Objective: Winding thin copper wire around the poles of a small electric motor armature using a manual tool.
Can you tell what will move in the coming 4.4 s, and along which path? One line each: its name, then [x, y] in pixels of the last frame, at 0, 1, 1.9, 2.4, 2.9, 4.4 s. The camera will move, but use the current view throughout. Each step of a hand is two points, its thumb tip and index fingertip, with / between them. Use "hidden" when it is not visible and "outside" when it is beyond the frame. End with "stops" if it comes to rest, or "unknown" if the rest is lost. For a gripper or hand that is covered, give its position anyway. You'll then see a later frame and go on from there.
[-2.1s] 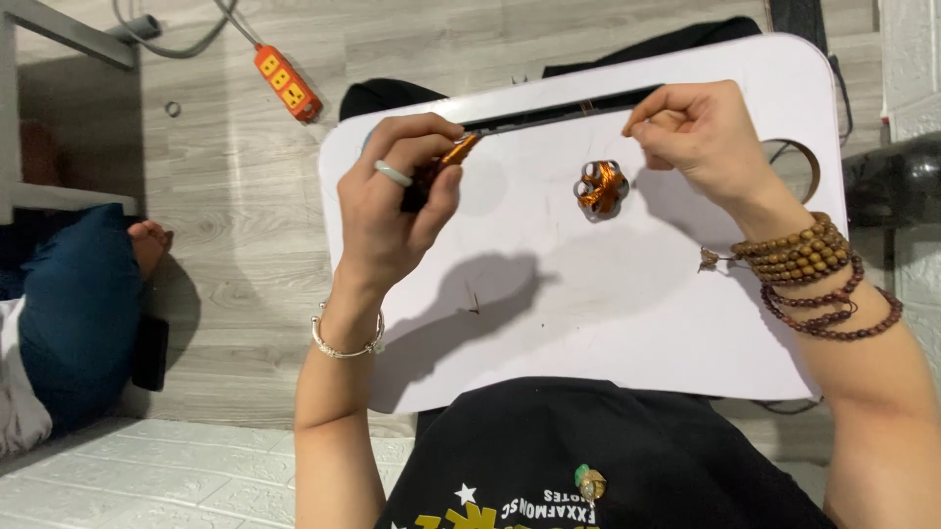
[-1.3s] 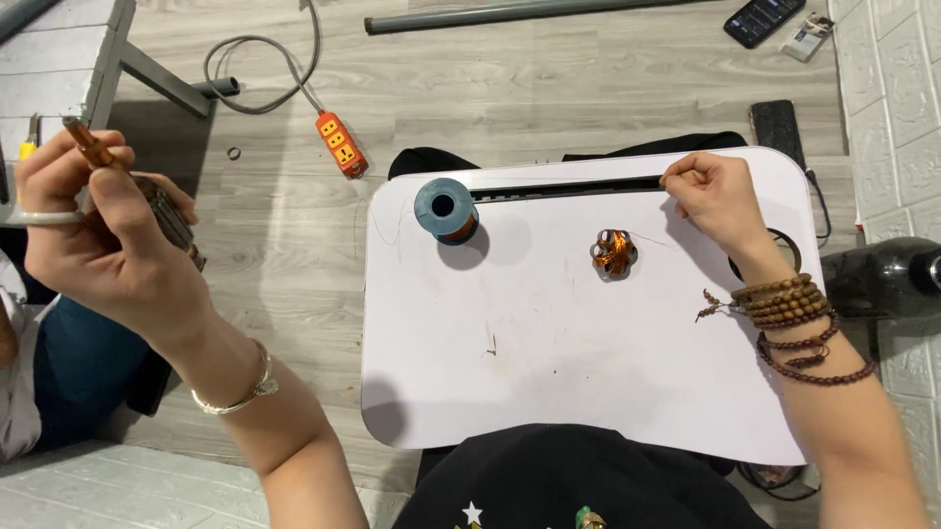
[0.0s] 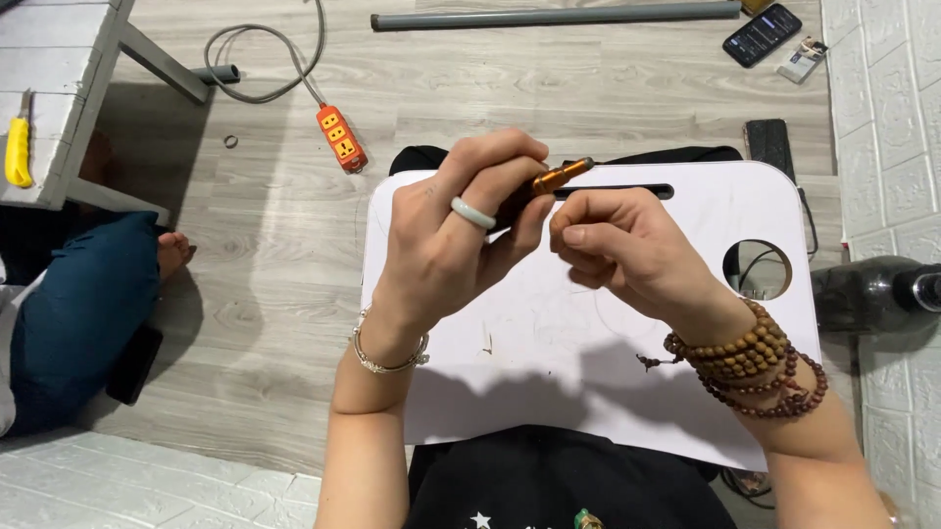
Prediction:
motor armature with copper-colored shaft: [522, 198] [526, 244] [310, 229] [189, 209] [128, 222] [456, 192]
thin copper wire strand: hidden [592, 167] [613, 159] [644, 146] [740, 226] hidden
left hand: [542, 194]/[534, 168] [538, 232]/[535, 219] [328, 218]/[320, 183] [140, 199]/[143, 178] [74, 198]/[128, 230] [477, 181]/[473, 159]
right hand: [563, 232]/[565, 250] [602, 162]/[590, 164] [629, 149]/[616, 163] [659, 139]/[646, 145] [745, 219]/[751, 214] [700, 206]/[681, 135]

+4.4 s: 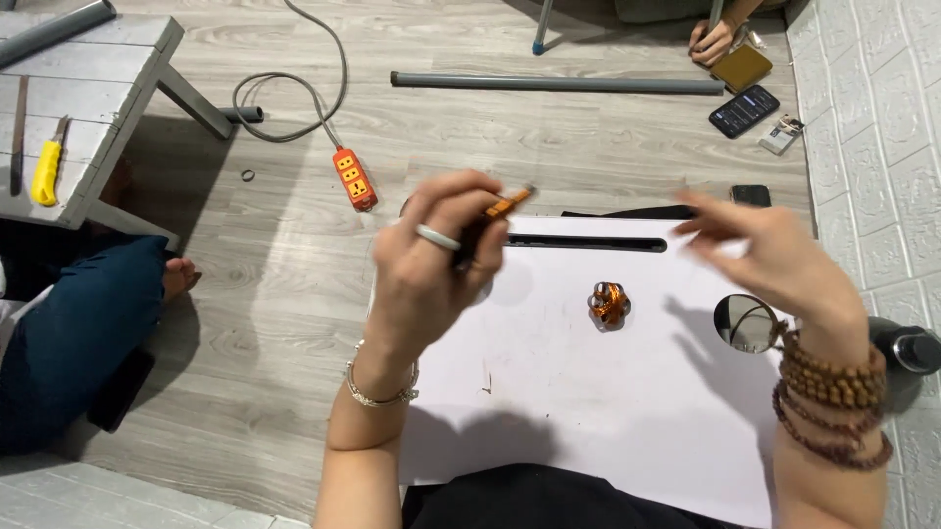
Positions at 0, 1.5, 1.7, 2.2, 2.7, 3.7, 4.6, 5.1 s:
motor armature with copper-colored shaft: [478, 228] [594, 303] [598, 305] [602, 289] [606, 297] [601, 287] [600, 301] [603, 305]
left hand: [497, 219]/[494, 200] [616, 315]/[625, 278] [627, 315]/[625, 283] [619, 289]/[636, 264] [636, 310]/[644, 259] [627, 295]/[644, 255] [613, 304]/[639, 274] [622, 311]/[650, 263]
right hand: [691, 253]/[672, 189] [648, 305]/[650, 295] [649, 304]/[654, 291] [643, 287]/[660, 280] [650, 288]/[661, 285] [638, 284]/[651, 279] [635, 300]/[649, 290] [638, 298]/[647, 291]

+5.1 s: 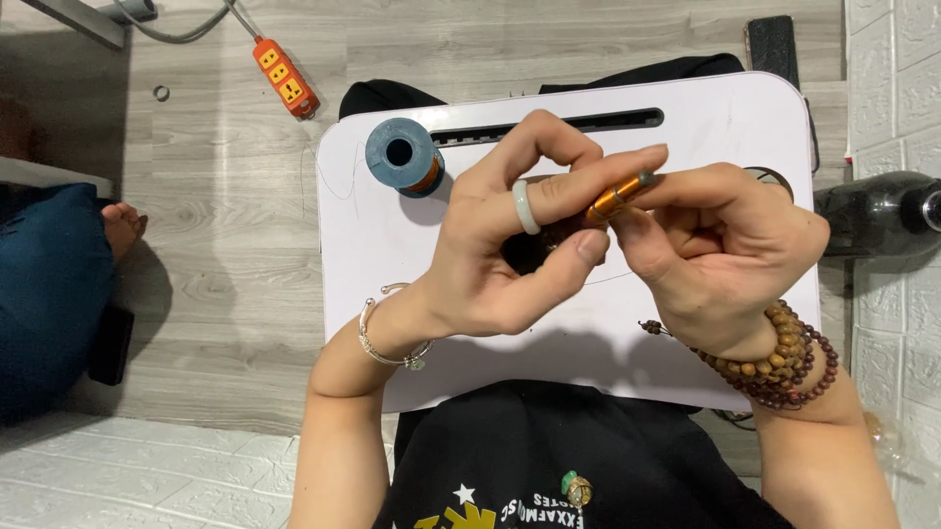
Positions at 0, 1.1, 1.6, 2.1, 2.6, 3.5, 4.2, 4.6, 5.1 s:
motor armature with copper-colored shaft: [570, 225] [583, 205] [568, 209] [571, 208] [573, 216] [574, 204] [568, 210] [576, 192] [571, 188]
thin copper wire strand: [619, 210] [619, 200] [611, 202] [614, 202] [618, 204] [616, 196] [613, 205] [624, 174] [618, 172]
left hand: [596, 229]/[634, 157] [592, 203]/[628, 151] [586, 209]/[621, 162] [587, 206]/[621, 164] [607, 219]/[640, 145] [587, 206]/[623, 150] [591, 210]/[622, 164] [598, 192]/[638, 121] [591, 182]/[626, 128]
right hand: [621, 203]/[634, 192] [622, 191]/[637, 185] [616, 194]/[628, 183] [619, 191]/[632, 183] [625, 196]/[636, 183] [620, 188]/[638, 183] [618, 192]/[632, 183] [628, 170]/[642, 165] [622, 172]/[636, 160]

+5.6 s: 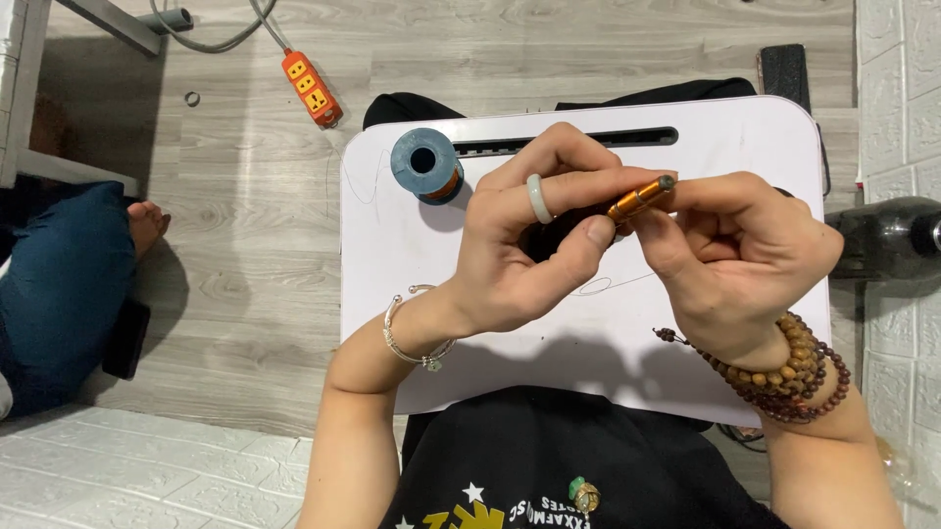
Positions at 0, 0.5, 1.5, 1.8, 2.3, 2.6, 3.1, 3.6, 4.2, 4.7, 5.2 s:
motor armature with copper-colored shaft: [585, 220] [591, 231] [538, 289] [542, 350] [541, 359] [547, 332] [559, 298] [588, 223] [623, 235] [634, 221] [613, 221]
thin copper wire strand: [640, 213] [643, 213] [558, 253] [563, 314] [557, 337] [563, 312] [600, 279] [637, 201] [679, 209] [687, 207] [668, 210]
left hand: [609, 218]/[646, 173] [619, 237]/[663, 166] [536, 271]/[549, 247] [543, 330]/[562, 310] [558, 378]/[551, 320] [560, 345]/[559, 293] [595, 320]/[574, 264] [601, 247]/[610, 169] [662, 270]/[656, 176] [632, 247]/[663, 166] [629, 244]/[656, 162]
right hand: [641, 202]/[657, 196] [650, 209]/[662, 196] [555, 256]/[566, 256] [564, 322]/[568, 320] [558, 345]/[558, 343] [564, 319]/[567, 318] [600, 278]/[613, 265] [646, 191]/[663, 177] [683, 187]/[700, 189] [697, 195]/[714, 184] [684, 188]/[697, 194]

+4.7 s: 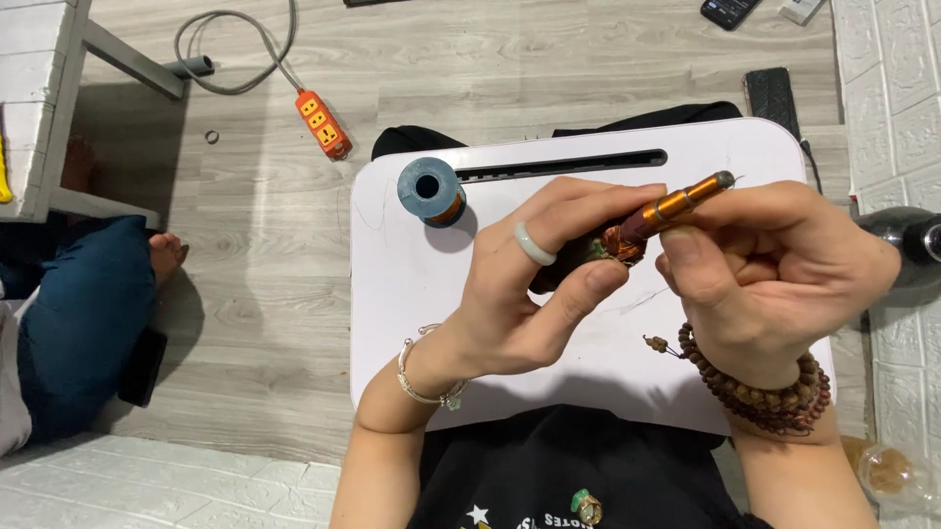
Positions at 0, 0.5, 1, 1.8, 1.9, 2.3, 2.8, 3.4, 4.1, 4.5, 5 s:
motor armature with copper-colored shaft: [617, 242] [599, 243] [557, 251] [567, 247] [566, 237] [566, 223] [564, 240] [576, 218] [572, 225] [560, 229] [566, 225]
thin copper wire strand: [670, 229] [655, 232] [619, 248] [626, 238] [623, 232] [613, 218] [613, 225] [618, 205] [615, 218] [609, 218] [617, 210]
left hand: [617, 266]/[640, 195] [614, 263]/[633, 192] [579, 253]/[601, 231] [601, 254]/[610, 198] [600, 245]/[608, 193] [585, 226]/[620, 191] [593, 239]/[615, 168] [597, 216]/[619, 151] [585, 223]/[623, 169] [572, 227]/[614, 172] [580, 221]/[612, 171]
right hand: [679, 218]/[694, 207] [667, 212]/[680, 217] [623, 236]/[639, 229] [627, 229]/[644, 221] [623, 224]/[641, 212] [617, 212]/[629, 199] [615, 217]/[628, 210] [619, 200]/[635, 198] [620, 209]/[629, 201] [612, 210]/[625, 204] [621, 206]/[634, 187]

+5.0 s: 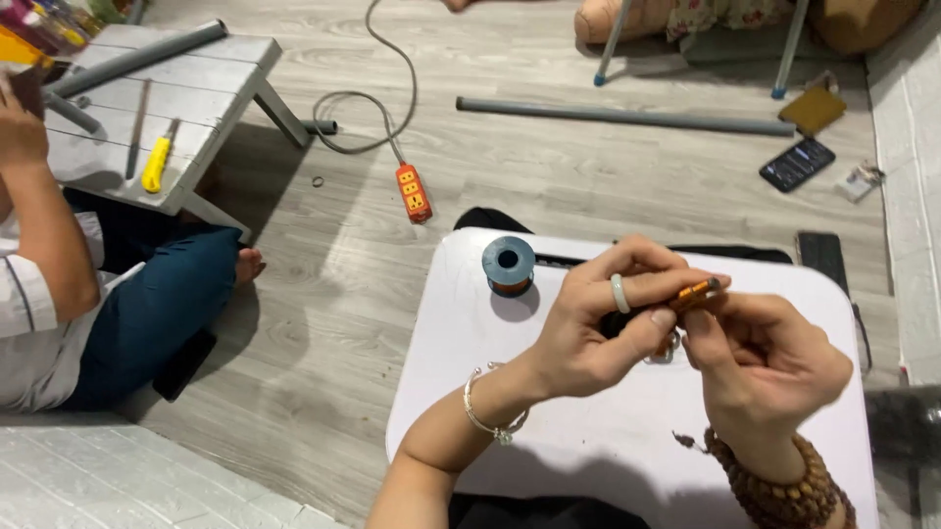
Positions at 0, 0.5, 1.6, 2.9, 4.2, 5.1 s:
motor armature with copper-colored shaft: [657, 309] [657, 316] [656, 308] [648, 291] [643, 311] [640, 287]
thin copper wire strand: [691, 312] [700, 313] [694, 302] [685, 286] [679, 312] [687, 283]
left hand: [667, 309]/[704, 275] [681, 319]/[705, 265] [669, 307]/[705, 269] [661, 287]/[696, 249] [666, 325]/[697, 264] [673, 299]/[670, 264]
right hand: [696, 308]/[708, 296] [702, 310]/[709, 311] [698, 297]/[702, 298] [687, 276]/[694, 283] [684, 308]/[690, 303] [688, 276]/[694, 275]

